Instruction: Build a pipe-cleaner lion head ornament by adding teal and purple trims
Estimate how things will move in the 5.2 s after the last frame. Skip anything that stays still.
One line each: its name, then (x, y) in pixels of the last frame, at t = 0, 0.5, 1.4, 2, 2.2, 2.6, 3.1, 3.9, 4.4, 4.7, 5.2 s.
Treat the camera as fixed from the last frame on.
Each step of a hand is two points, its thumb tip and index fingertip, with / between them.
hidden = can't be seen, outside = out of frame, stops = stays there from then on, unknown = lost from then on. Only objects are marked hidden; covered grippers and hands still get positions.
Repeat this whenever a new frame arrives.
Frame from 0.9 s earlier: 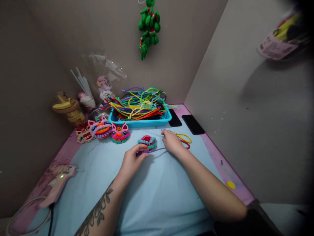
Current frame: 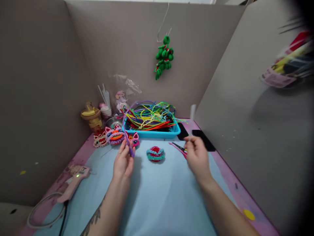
translucent white straw: (192, 125) (153, 155) (152, 156) (153, 155) (152, 155) (152, 155) (151, 156) (152, 155) (152, 156) stops
left hand: (129, 147)/(127, 140) (130, 146)/(124, 137) (128, 144)/(125, 139) (136, 147)/(128, 138) (135, 147)/(128, 138) (133, 145)/(127, 139) (136, 146)/(126, 137) (136, 146)/(123, 136) (139, 147)/(125, 135) (142, 148)/(127, 136) (137, 146)/(132, 138)
right hand: (188, 143)/(185, 140) (166, 161)/(162, 162) (166, 162)/(163, 163) (167, 160)/(164, 160) (167, 160)/(165, 160) (166, 161)/(164, 161) (166, 162)/(164, 161) (166, 162)/(163, 162) stops

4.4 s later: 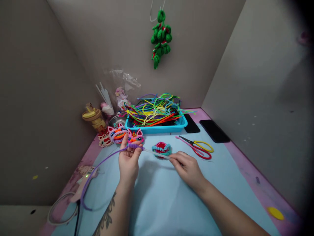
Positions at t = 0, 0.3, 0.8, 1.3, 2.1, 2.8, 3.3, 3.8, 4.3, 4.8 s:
purple pipe cleaner: (131, 147) (132, 148) (136, 145) (137, 146) (139, 146) (140, 147) (142, 147) (144, 149) (144, 150) (148, 150)
left hand: (141, 146)/(126, 134) (144, 147)/(128, 134) (139, 145)/(134, 137) (143, 147)/(141, 143) (140, 146)/(141, 145) (139, 147)/(140, 143) (143, 148)/(142, 145) (142, 147)/(142, 145) (144, 148)/(144, 145) (145, 152)/(146, 148)
right hand: (173, 159)/(168, 160) (172, 159)/(170, 160) (171, 159)/(168, 161) (170, 160)/(167, 163) (169, 161)/(167, 163) (168, 162)/(167, 167) (170, 160)/(167, 164) (171, 160)/(169, 162) (171, 161)/(168, 164) (169, 161)/(166, 165)

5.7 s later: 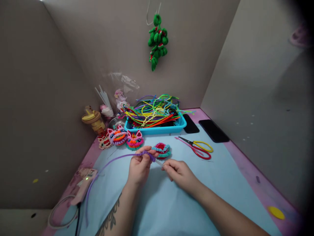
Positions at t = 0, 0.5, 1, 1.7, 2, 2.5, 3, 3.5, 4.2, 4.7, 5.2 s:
purple pipe cleaner: (146, 154) (146, 154) (151, 155) (149, 152) (149, 154) (151, 154) (152, 154) (156, 154) (161, 157) (163, 155) (166, 158)
translucent white straw: (158, 163) (159, 163) (162, 162) (161, 160) (163, 160) (164, 160) (162, 161) (150, 150) hidden hidden hidden
left hand: (148, 153)/(149, 149) (142, 151)/(145, 150) (147, 152)/(145, 150) (144, 152)/(144, 150) (144, 152)/(145, 151) (148, 153)/(143, 143) (149, 153)/(144, 144) (154, 155)/(151, 148) (158, 158)/(157, 157) (158, 157)/(157, 155) (162, 159)/(158, 160)
right hand: (164, 166)/(165, 174) (164, 167)/(165, 171) (168, 167)/(167, 171) (165, 165)/(166, 169) (168, 164)/(166, 165) (170, 163)/(166, 165) (168, 165)/(164, 166) (168, 161)/(165, 164) (166, 162)/(162, 158) (168, 160)/(169, 161) (171, 160)/(172, 164)

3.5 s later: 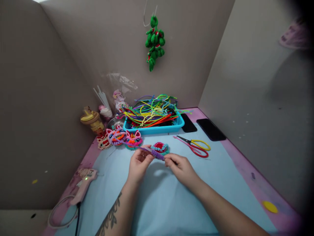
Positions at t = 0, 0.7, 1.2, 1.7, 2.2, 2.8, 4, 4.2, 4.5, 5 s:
purple pipe cleaner: (154, 153) (159, 156) (161, 154) (164, 157) (161, 159) (163, 156) (155, 161) (155, 161) (161, 157) (161, 158)
left hand: (152, 154)/(149, 147) (156, 157)/(155, 156) (156, 156)/(155, 154) (160, 158)/(156, 158) (161, 158)/(151, 158) (161, 160)/(158, 162) (159, 157)/(165, 156) (159, 157)/(165, 156) (162, 158)/(164, 155) (160, 156)/(162, 157)
right hand: (166, 159)/(163, 163) (164, 160)/(160, 157) (166, 158)/(167, 159) (169, 159)/(170, 162) (164, 160)/(162, 160) (169, 156)/(167, 158) (169, 157)/(168, 159) (168, 157)/(168, 159) (167, 158)/(168, 160) (165, 161)/(166, 162)

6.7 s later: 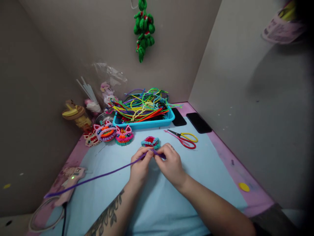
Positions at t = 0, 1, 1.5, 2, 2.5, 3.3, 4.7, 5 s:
purple pipe cleaner: (153, 153) (146, 148) (147, 149) (154, 148) (155, 149) (147, 151) (152, 148) (151, 148)
left hand: (152, 151)/(152, 150) (144, 146)/(143, 144) (146, 148)/(147, 145) (150, 151)/(153, 147) (151, 152)/(156, 154) (145, 149)/(148, 149) (150, 152)/(154, 147) (148, 152)/(153, 149)
right hand: (157, 154)/(158, 155) (156, 152)/(152, 153) (154, 153)/(151, 146) (158, 149)/(156, 149) (161, 149)/(160, 151) (153, 154)/(150, 149) (159, 149)/(158, 152) (159, 150)/(158, 152)

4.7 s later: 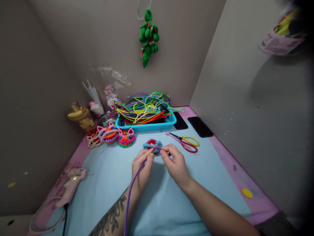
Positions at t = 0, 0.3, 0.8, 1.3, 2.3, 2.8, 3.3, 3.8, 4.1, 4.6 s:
purple pipe cleaner: (155, 150) (154, 151) (155, 153) (146, 151) (139, 148) (137, 148) (140, 149) (144, 151) stops
translucent white straw: hidden hidden hidden (141, 148) (148, 153) (149, 153) (148, 153) (137, 147) (138, 147) (137, 144)
left hand: (153, 154)/(156, 149) (151, 154)/(156, 152) (152, 155)/(156, 150) (140, 147)/(141, 147) (138, 146)/(138, 144) (133, 146)/(133, 144) (136, 147)/(138, 146) (140, 150)/(142, 147) (144, 151)/(141, 144) (142, 149)/(136, 143)
right hand: (162, 151)/(160, 154) (162, 153)/(161, 154) (162, 154)/(162, 157) (155, 157)/(153, 150) (158, 156)/(154, 157) stops

